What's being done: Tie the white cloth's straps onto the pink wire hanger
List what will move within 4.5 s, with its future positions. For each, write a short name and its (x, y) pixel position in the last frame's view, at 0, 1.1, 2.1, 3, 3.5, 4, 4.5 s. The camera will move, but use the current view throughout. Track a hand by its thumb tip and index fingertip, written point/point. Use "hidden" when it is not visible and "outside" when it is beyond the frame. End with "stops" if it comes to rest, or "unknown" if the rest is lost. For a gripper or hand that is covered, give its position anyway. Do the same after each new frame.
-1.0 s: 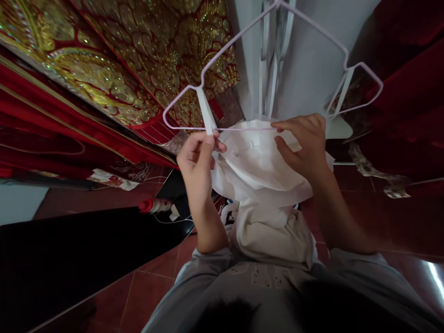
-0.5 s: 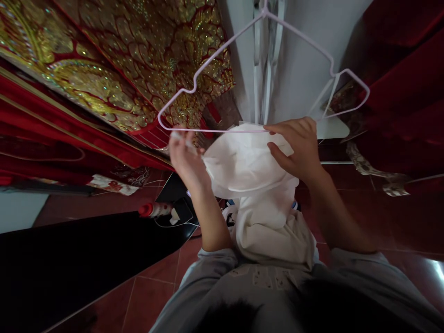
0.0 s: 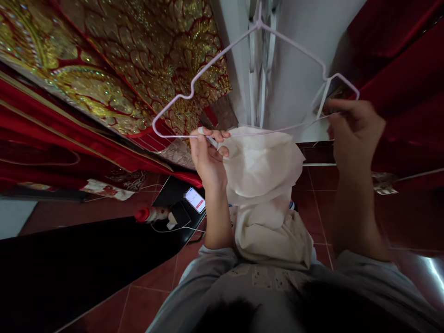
pink wire hanger: (259, 90) (268, 87) (268, 88) (260, 89) stops
white cloth with straps: (261, 168) (256, 169) (257, 171) (271, 167) (260, 170) (254, 170) (252, 169)
left hand: (201, 130)/(207, 136) (192, 143)/(196, 136) (199, 125)/(198, 124) (198, 127)/(193, 131) (202, 129)/(201, 130) (198, 138)/(199, 144) (187, 138)/(191, 145)
right hand: (327, 119)/(319, 107) (270, 147)/(271, 124) (266, 148)/(265, 130) (311, 104)/(333, 80) (269, 142)/(263, 131) (264, 143)/(259, 135) (265, 143)/(259, 134)

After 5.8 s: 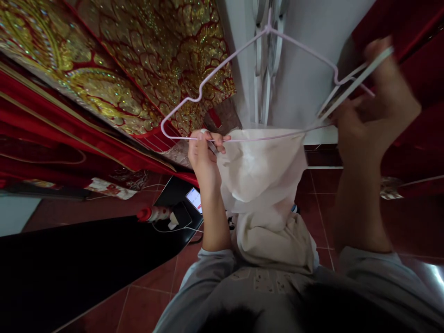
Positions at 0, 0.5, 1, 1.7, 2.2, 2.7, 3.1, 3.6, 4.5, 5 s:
white cloth with straps: (262, 172) (264, 172) (258, 172) (251, 172) (257, 172) (260, 172) (275, 169) (271, 171) (264, 174) (260, 172)
left hand: (201, 126)/(208, 141) (208, 127)/(212, 140) (182, 146)/(176, 135) (181, 128)/(162, 123) (217, 118)/(205, 111) (196, 125)/(200, 128) (201, 125)/(204, 132) (206, 127)/(201, 133) (220, 141)/(226, 144) (179, 128)/(182, 121)

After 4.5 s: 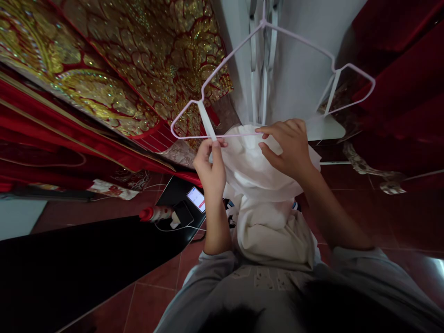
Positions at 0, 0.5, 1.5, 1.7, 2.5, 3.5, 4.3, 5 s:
left hand: (217, 140)/(223, 143) (173, 129)/(177, 121) (193, 137)/(195, 125) (198, 130)/(204, 131) (202, 131)/(208, 137) (197, 128)/(204, 137) (187, 134)/(200, 133) (191, 133)/(203, 141)
right hand: (260, 144)/(255, 135) (257, 145)/(254, 137) (260, 145)/(255, 136) (260, 143)/(256, 137) (276, 118)/(279, 95) (270, 135)/(270, 142) (273, 133)/(268, 129) (336, 89)/(331, 88)

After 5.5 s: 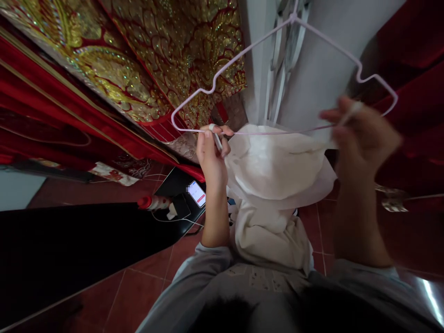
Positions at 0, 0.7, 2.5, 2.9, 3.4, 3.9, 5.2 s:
pink wire hanger: (290, 86) (289, 90) (287, 88) (283, 88) (282, 88) (280, 87) (279, 90)
white cloth with straps: (276, 170) (264, 171) (272, 172) (265, 170) (259, 169) (266, 169) (277, 169)
left hand: (207, 128)/(219, 135) (212, 120)/(198, 115) (202, 114)/(215, 127) (236, 143)/(235, 136) (128, 115)/(155, 102) (210, 117)/(217, 128) (213, 118)/(214, 132)
right hand: (338, 131)/(341, 106) (314, 142)/(291, 139) unknown

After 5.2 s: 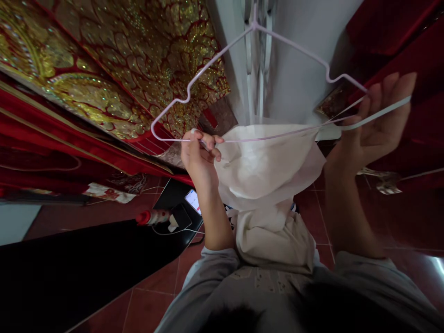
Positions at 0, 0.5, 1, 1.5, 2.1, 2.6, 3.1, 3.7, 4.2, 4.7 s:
pink wire hanger: (257, 92) (255, 94) (259, 93) (259, 91) (267, 93) (268, 96) (265, 94) stops
white cloth with straps: (266, 168) (263, 172) (258, 174) (259, 174) (256, 173) (256, 175) (259, 173) (269, 171) (260, 173) (253, 172)
left hand: (198, 126)/(202, 139) (201, 132)/(203, 136) (177, 135)/(153, 118) (195, 149)/(166, 122) (203, 139)/(182, 121) (205, 114)/(204, 116) (189, 122)/(190, 123) (201, 126)/(204, 133) (209, 126)/(208, 134) (196, 145)/(207, 156)
right hand: (358, 121)/(417, 77) (276, 153)/(275, 130) (286, 150)/(300, 110) (280, 156)/(290, 121) (280, 156)/(295, 116) (279, 151)/(292, 122) (273, 150)/(286, 126) (320, 106)/(343, 74) (274, 147)/(268, 136) (273, 143)/(267, 137)

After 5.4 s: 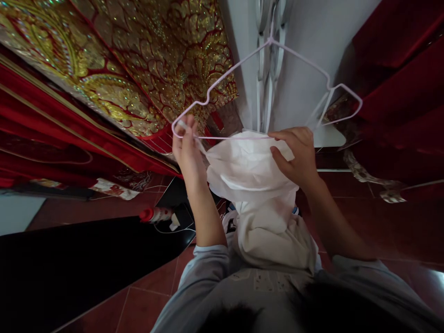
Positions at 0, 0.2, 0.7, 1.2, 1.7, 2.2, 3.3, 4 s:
white cloth with straps: (253, 174) (257, 174) (264, 175) (269, 172) (273, 172) (265, 173) (265, 175) (275, 174)
left hand: (191, 123)/(189, 118) (207, 119)/(218, 128) (213, 120)/(221, 134) (214, 121)/(223, 134) (209, 120)/(217, 133) (193, 135)/(199, 132) (214, 132)/(216, 132) (213, 130)/(216, 135)
right hand: (273, 148)/(267, 139) (269, 151)/(264, 139) (312, 133)/(305, 129) (336, 117)/(397, 71) (366, 143)/outside (275, 152)/(277, 127) (273, 155)/(279, 127) (316, 108)/(344, 90)

